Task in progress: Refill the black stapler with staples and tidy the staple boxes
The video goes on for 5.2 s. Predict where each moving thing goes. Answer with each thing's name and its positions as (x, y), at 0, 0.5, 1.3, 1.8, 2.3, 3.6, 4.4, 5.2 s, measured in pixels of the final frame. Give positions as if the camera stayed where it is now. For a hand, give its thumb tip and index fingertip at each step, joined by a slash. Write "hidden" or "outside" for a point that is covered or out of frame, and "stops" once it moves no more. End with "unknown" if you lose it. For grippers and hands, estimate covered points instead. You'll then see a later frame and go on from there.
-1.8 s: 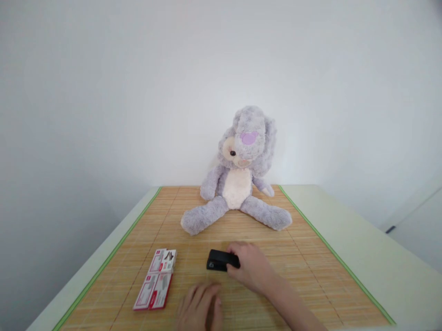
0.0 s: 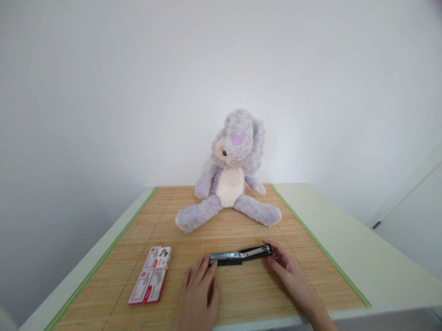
red and white staple box: (155, 285) (156, 283) (236, 281) (233, 278) (230, 273) (234, 282) (227, 284) (240, 280)
left hand: (212, 282)/(218, 260) (158, 291)/(154, 273) (235, 291)/(238, 264) (233, 289)/(238, 268) (230, 283)/(229, 263) (226, 299)/(227, 276) (224, 297)/(225, 279) (223, 297)/(224, 279)
right hand: (270, 256)/(265, 243) (272, 257)/(266, 242) (265, 265)/(265, 260) (254, 250)/(253, 246) unknown

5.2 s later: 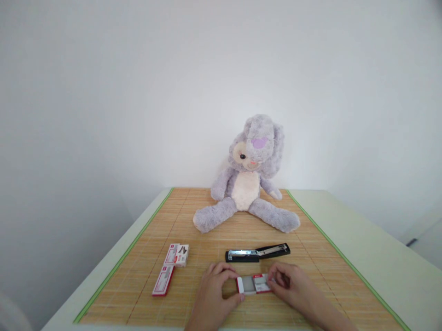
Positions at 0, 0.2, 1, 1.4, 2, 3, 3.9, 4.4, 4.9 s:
black stapler: (258, 254) (258, 254) (258, 254) (258, 254) (258, 254) (257, 263) (256, 265) (261, 263) (259, 263)
left hand: (241, 299)/(242, 281) (241, 299)/(242, 281) (239, 298)/(241, 281) (240, 298)/(243, 286) (241, 299)/(245, 278) (235, 275)/(235, 261) stops
right hand: (271, 284)/(270, 284) (278, 292)/(272, 278) (265, 295)/(262, 289) (266, 295)/(264, 293) (265, 296)/(262, 292) (250, 269)/(246, 271) (251, 271)/(248, 269) (288, 248)/(288, 241) (267, 246)/(268, 247)

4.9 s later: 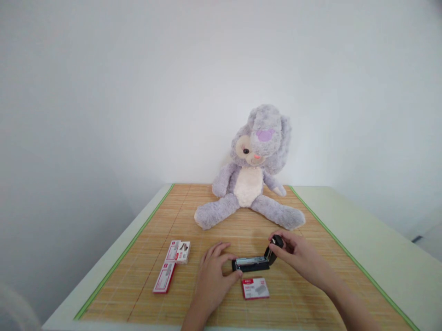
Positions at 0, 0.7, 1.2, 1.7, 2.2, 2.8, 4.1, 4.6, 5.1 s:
black stapler: (262, 261) (246, 262) (267, 258) (268, 258) (265, 262) (262, 268) stops
red and white staple box: (256, 289) (256, 289) (256, 289) (246, 273) (241, 276) (252, 281) (253, 281) (253, 281) hidden
red and white staple box: (173, 252) (173, 252) (173, 252) (173, 252) (173, 252) (173, 252) (175, 252) (243, 270) (254, 281)
left hand: (239, 273)/(239, 260) (239, 274)/(240, 260) (234, 263)/(236, 255) (252, 277)/(252, 261) (243, 297)/(238, 265) (260, 304)/(256, 269) (179, 258)/(181, 239) (244, 285)/(244, 251) (261, 304)/(258, 266)
right hand: (271, 244)/(273, 245) (246, 270)/(239, 256) (272, 266)/(279, 271) (271, 274)/(271, 258) (273, 289)/(268, 263) (270, 300)/(265, 272) (272, 299)/(267, 260) (273, 298)/(266, 261) (271, 301)/(268, 277)

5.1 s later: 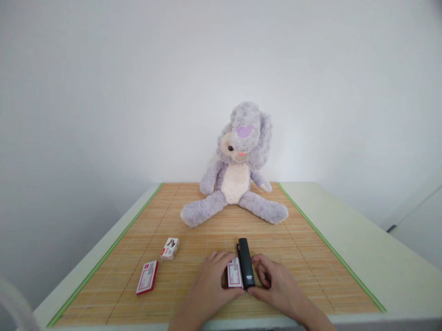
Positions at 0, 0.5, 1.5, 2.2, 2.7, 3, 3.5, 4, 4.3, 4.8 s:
red and white staple box: (234, 273) (236, 272) (237, 284) (237, 284) (237, 284) (237, 284) (237, 284) (237, 284) hidden hidden
red and white staple box: (146, 277) (146, 277) (199, 273) (237, 269) stops
small white staple box with stapler picture: (170, 248) (170, 248) (170, 248) (170, 248) (171, 249) (184, 247) (233, 246) stops
left hand: (242, 296)/(241, 260) (244, 304)/(241, 250) (199, 289)/(197, 259) (239, 289)/(239, 256) (166, 241)/(164, 242) (182, 243)/(181, 243) (230, 243)/(229, 243) (227, 244)/(230, 248) (237, 279)/(230, 254) (239, 287)/(230, 257)
right hand: (253, 292)/(251, 270) (253, 291)/(250, 265) (254, 289)/(251, 265) (253, 291)/(251, 268) (252, 295)/(257, 279) (249, 296)/(260, 285) (248, 295)/(258, 284) (247, 294)/(258, 284) (248, 293)/(257, 282) (247, 292)/(256, 280)

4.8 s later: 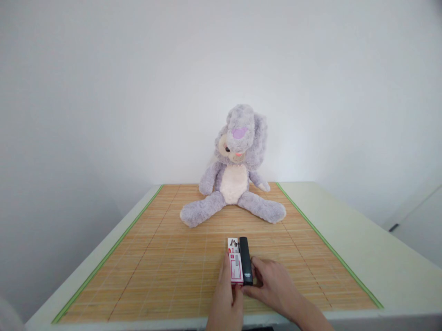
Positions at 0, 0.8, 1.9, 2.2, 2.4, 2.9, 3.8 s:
black stapler: (246, 260) (246, 261) (304, 256) stops
red and white staple box: (236, 268) (235, 268) (298, 263) stops
small white staple box with stapler picture: (233, 246) (233, 245) (284, 244) stops
left hand: (237, 285)/(229, 256) (238, 290)/(232, 252) (300, 282)/(286, 250) (298, 285)/(282, 250) (294, 281)/(280, 249) (295, 278)/(286, 245) (267, 280)/(257, 248)
right hand: (245, 290)/(254, 278) (246, 290)/(248, 277) (309, 283)/(313, 284) (310, 284)/(310, 277) (308, 283)/(309, 274) (307, 282)/(309, 275) unknown

